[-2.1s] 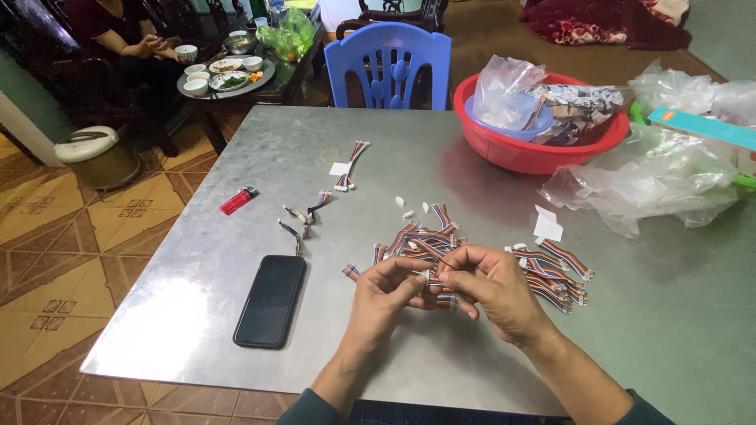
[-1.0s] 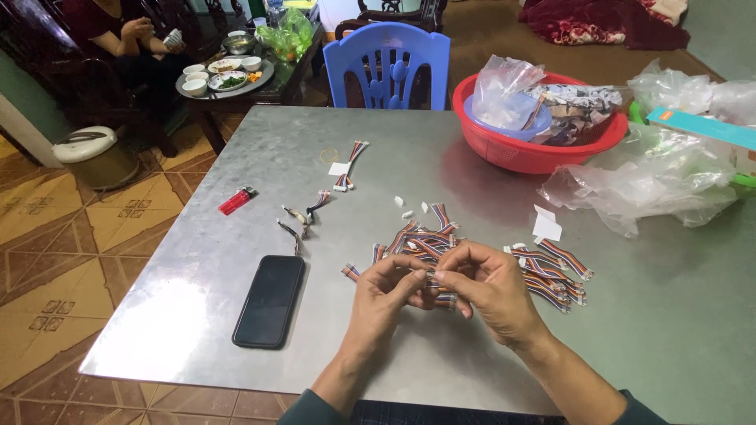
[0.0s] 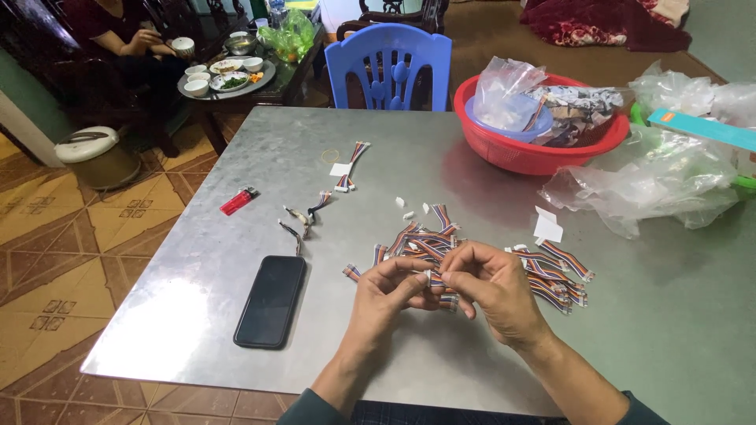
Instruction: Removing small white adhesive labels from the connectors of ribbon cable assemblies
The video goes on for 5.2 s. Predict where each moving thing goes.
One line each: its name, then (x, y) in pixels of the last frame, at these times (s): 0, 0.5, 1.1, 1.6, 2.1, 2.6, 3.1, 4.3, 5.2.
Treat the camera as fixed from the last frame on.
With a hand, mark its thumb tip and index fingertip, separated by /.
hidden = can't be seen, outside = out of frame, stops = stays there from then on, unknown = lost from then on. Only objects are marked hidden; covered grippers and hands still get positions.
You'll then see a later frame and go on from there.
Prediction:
multicolored ribbon cable: (444, 279) (443, 280) (449, 278) (536, 252) (526, 250) stops
multicolored ribbon cable: hidden hidden hidden (428, 286) (424, 286) (438, 263) (446, 265) (454, 287) (444, 267)
left hand: (427, 276)/(432, 270) (427, 277)/(434, 271) (427, 278)/(431, 270) (373, 250)/(384, 242) (375, 250)/(382, 244) (424, 269)/(420, 272) (438, 292)/(439, 295) (452, 313)/(449, 321) (442, 289)/(440, 286)
right hand: (444, 277)/(452, 284) (439, 276)/(448, 283) (438, 281)/(443, 290) (520, 255)/(528, 264) (449, 295)/(448, 288) (445, 274)/(445, 274) (436, 281)/(438, 289) (448, 265)/(455, 268) (430, 280)/(437, 281)

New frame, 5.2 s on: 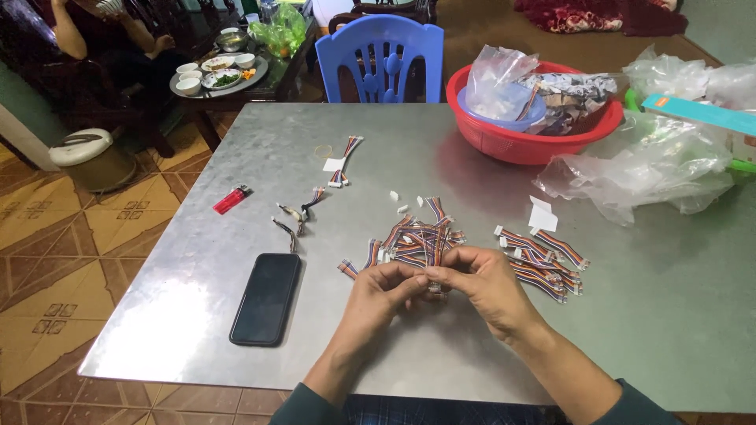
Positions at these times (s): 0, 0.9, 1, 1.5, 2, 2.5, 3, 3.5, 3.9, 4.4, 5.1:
multicolored ribbon cable: (436, 260) (431, 258) (431, 257) (430, 256) (429, 255) (428, 255) (451, 260) (463, 247) (457, 249) (447, 252) (447, 259)
small white plastic connector: hidden hidden hidden hidden hidden hidden (400, 277) (404, 271) (407, 266) (411, 259) (419, 259)
left hand: (436, 281)/(434, 278) (422, 272)/(423, 280) (422, 272)/(423, 280) (420, 271)/(422, 279) (421, 271)/(421, 281) (419, 270)/(421, 280) (391, 251)/(397, 251) (408, 286)/(411, 279) (407, 264)/(409, 259) (409, 260)/(422, 249) (417, 266)/(421, 244)
right hand: (424, 273)/(431, 274) (427, 266)/(438, 276) (428, 266)/(439, 276) (428, 265)/(440, 278) (429, 265)/(442, 280) (429, 264)/(442, 279) (439, 249)/(442, 246) (445, 255)/(449, 251) (438, 261)/(441, 257) (435, 265)/(439, 264) (432, 272)/(436, 267)

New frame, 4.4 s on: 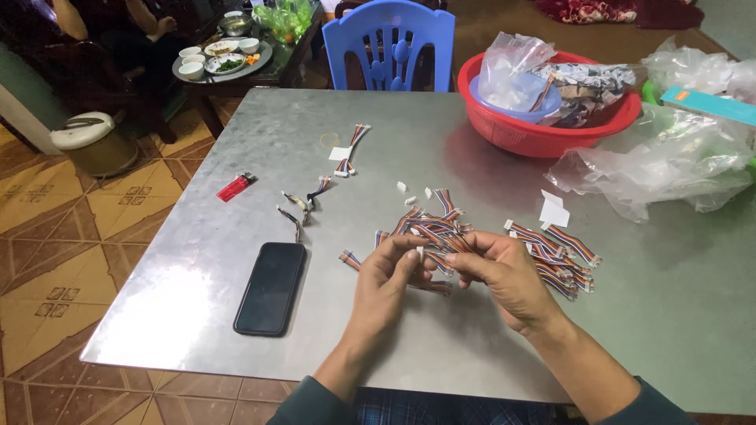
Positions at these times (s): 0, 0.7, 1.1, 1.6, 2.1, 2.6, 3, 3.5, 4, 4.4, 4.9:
multicolored ribbon cable: (458, 247) (458, 254) (457, 253) (456, 254) (448, 263) (451, 257) (453, 255) (456, 257) (455, 257) stops
left hand: (417, 253)/(431, 242) (425, 260)/(430, 237) (429, 262)/(432, 238) (431, 263)/(432, 239) (430, 267)/(428, 245) (429, 260)/(428, 247) (432, 262)/(433, 251) (435, 270)/(437, 243) stops
right hand: (444, 259)/(447, 258) (441, 266)/(444, 262) (442, 266)/(445, 261) (442, 267)/(442, 261) (429, 277)/(433, 269) (438, 265)/(437, 261) (436, 264)/(439, 259) (443, 267)/(452, 265) (444, 266)/(454, 266) (440, 265)/(443, 263) (436, 272)/(441, 263)

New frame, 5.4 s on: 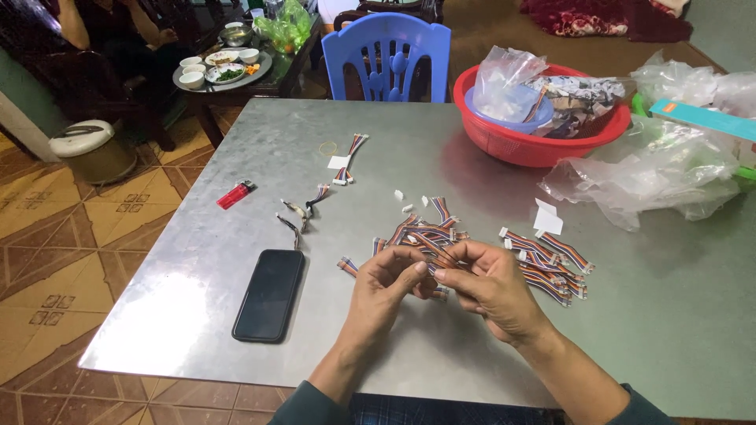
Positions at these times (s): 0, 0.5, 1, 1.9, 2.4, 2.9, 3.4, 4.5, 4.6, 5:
right hand: (432, 273)/(437, 268) (438, 269)/(443, 266) (437, 272)/(446, 270) (431, 274)/(436, 268) (432, 275)/(439, 269) (440, 272)/(451, 268) (438, 274)/(453, 271) (430, 269)/(436, 266) stops

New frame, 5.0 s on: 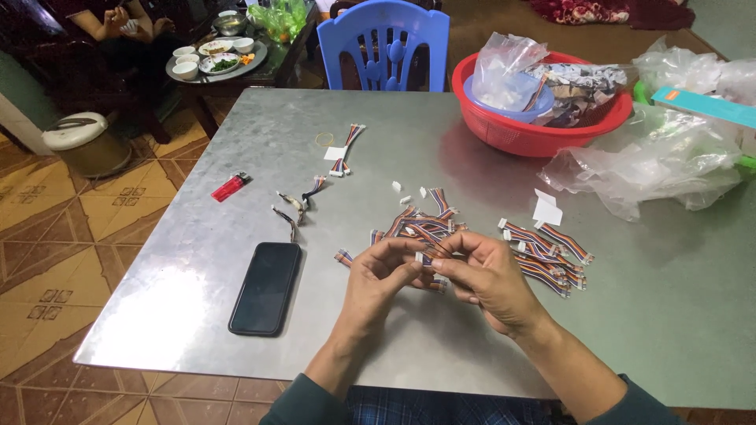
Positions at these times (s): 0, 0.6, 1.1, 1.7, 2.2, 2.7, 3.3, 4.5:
right hand: (428, 262)/(434, 259) (435, 261)/(443, 259) (438, 265)/(449, 263) (435, 265)/(444, 263) (430, 266)/(437, 263) (430, 267)/(436, 262) (438, 263)/(449, 262) (441, 264)/(456, 268)

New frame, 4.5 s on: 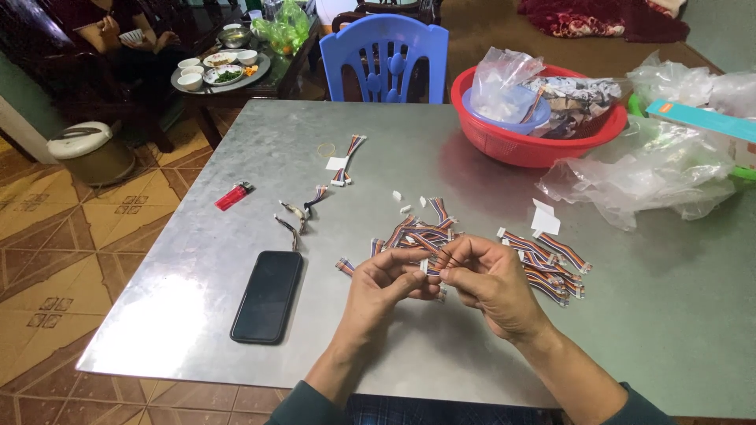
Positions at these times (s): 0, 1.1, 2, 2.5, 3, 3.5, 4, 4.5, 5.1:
right hand: (441, 273)/(456, 276) (441, 273)/(458, 278) (433, 273)/(444, 273) (433, 276)/(440, 271) (434, 270)/(445, 269) (439, 271)/(453, 274) (437, 273)/(450, 276) (436, 273)/(449, 275) (434, 275)/(442, 274)

